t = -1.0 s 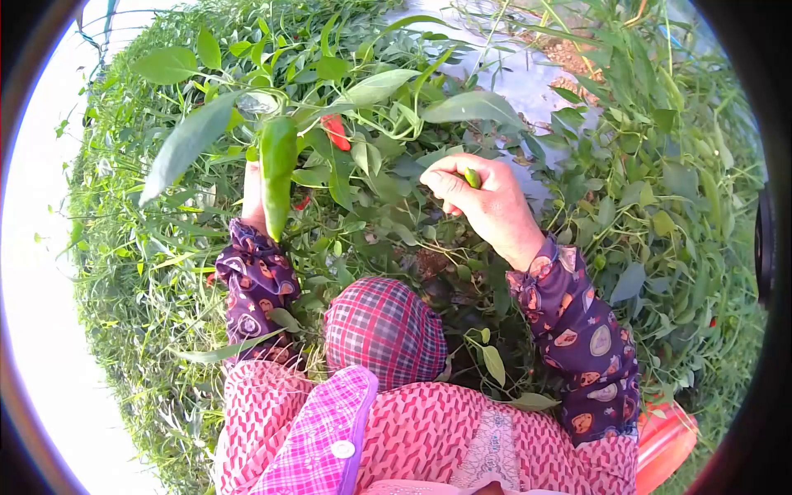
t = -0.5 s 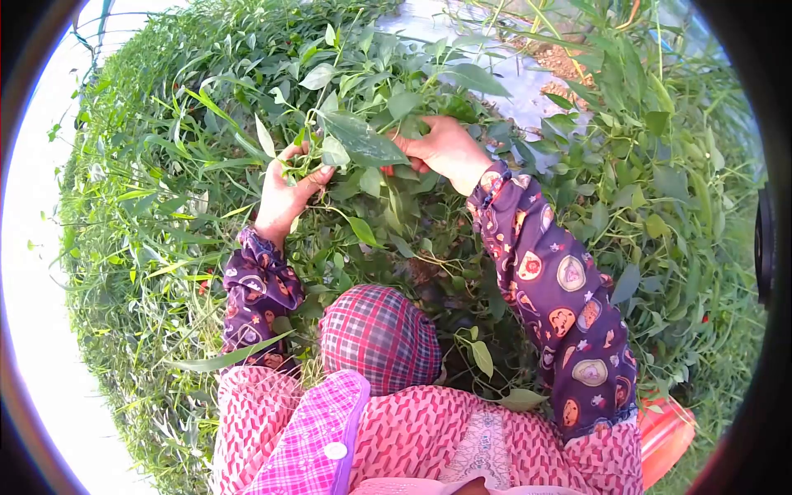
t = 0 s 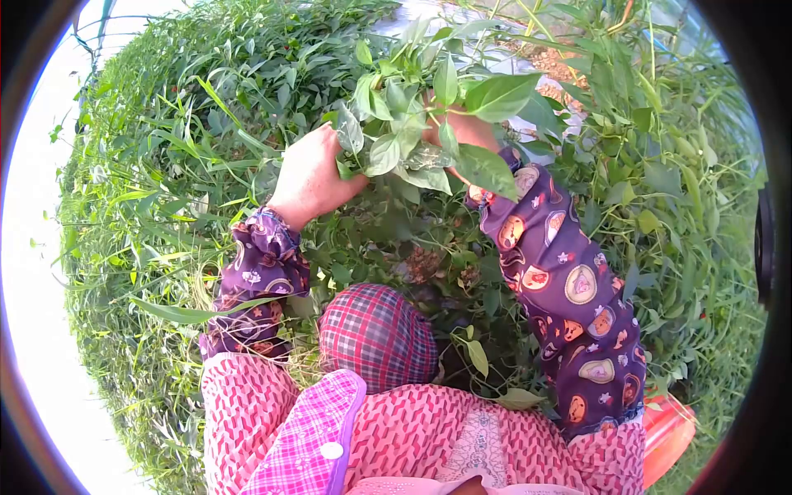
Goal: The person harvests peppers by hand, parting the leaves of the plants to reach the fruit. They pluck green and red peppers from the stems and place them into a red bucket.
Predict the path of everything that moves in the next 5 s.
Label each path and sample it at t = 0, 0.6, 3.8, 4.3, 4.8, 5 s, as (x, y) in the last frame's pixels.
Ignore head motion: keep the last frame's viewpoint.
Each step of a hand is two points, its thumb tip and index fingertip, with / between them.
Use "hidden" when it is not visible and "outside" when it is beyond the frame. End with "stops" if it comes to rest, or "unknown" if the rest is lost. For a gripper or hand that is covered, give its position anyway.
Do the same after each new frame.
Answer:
leafy pepper plant branch: (402, 124) (396, 128) (289, 110) (214, 127) (224, 106) (192, 144)
long green pepper: hidden (489, 133) (643, 325) hidden hidden hidden
small green pepper: hidden (430, 136) (705, 268) hidden hidden hidden
left hand: (366, 173)/(355, 136) (384, 172)/(385, 145) (271, 138)/(284, 121) (208, 143)/(224, 113) (227, 136)/(233, 123) (201, 160)/(210, 143)
right hand: (401, 115)/(406, 108) (405, 167)/(407, 151) (694, 340)/(678, 279) unknown

